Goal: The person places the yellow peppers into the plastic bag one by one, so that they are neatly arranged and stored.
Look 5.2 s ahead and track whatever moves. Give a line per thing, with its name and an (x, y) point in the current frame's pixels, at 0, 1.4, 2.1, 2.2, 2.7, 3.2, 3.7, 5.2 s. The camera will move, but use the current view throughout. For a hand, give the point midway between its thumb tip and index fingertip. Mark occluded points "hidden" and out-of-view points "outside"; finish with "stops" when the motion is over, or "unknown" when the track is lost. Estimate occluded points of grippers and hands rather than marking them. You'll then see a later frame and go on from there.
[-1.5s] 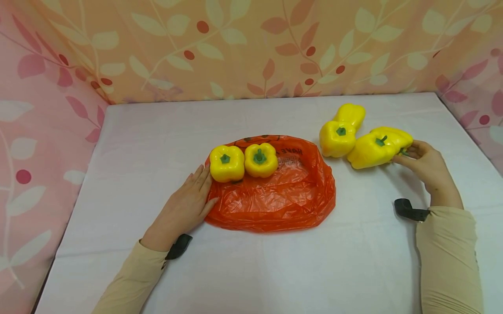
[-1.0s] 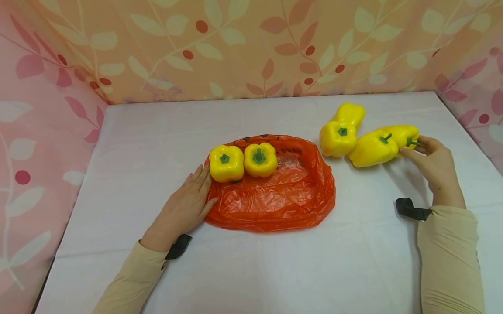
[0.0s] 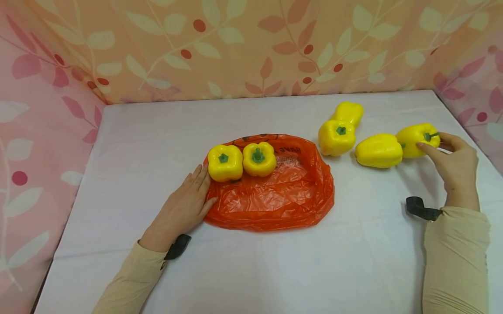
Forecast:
yellow bell pepper: (417, 140) (429, 131) (422, 123) (419, 122) (397, 120) (384, 124) (367, 130) (307, 154)
right hand: (430, 136) (444, 126) (438, 118) (434, 117) (411, 117) (395, 122) (379, 130) (312, 154)

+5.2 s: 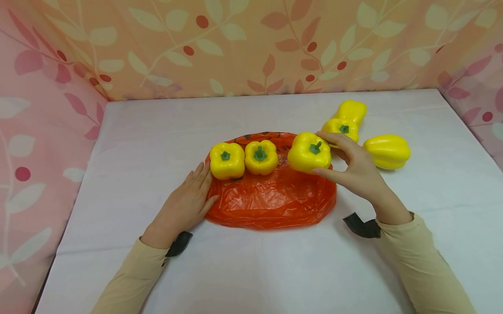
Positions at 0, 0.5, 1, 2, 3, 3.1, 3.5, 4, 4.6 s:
yellow bell pepper: (310, 153) (299, 156) stops
right hand: (315, 153) (303, 155) (301, 157) (303, 152) stops

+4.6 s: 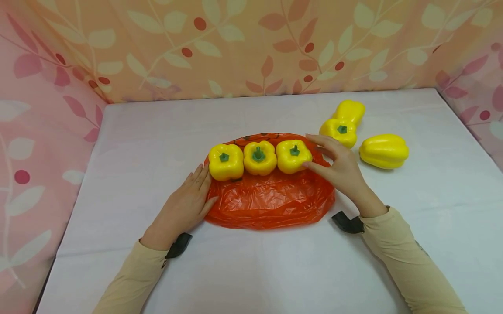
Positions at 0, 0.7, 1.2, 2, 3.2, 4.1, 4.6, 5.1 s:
right hand: (305, 152) (301, 152) (300, 154) (299, 155) (314, 149) (345, 131) stops

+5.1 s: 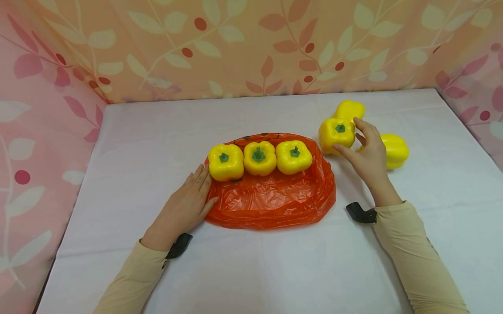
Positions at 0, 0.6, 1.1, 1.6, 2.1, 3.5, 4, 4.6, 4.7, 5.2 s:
yellow bell pepper: (337, 136) (337, 136) (337, 137) (338, 136) (341, 133) (340, 128) (326, 138) (308, 155) (305, 158) (282, 173)
right hand: (344, 131) (344, 133) (344, 133) (346, 133) (349, 130) (351, 128) (337, 139) (318, 157) (315, 160) (292, 176)

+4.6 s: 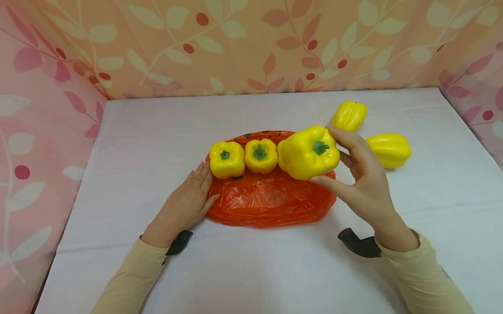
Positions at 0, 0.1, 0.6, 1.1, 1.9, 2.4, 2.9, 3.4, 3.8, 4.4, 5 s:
yellow bell pepper: (310, 154) (307, 156) (284, 172) (261, 181) (240, 190) (237, 193) stops
right hand: (320, 156) (317, 159) (293, 175) (268, 184) (241, 191) (241, 192) (241, 192) (240, 190) (241, 189) (250, 186) (285, 176)

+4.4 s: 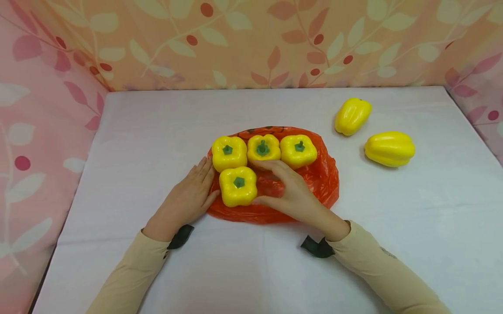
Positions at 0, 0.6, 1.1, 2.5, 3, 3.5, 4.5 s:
right hand: (253, 182) (289, 173) (324, 163) (392, 138) (413, 135) (422, 138) (404, 148)

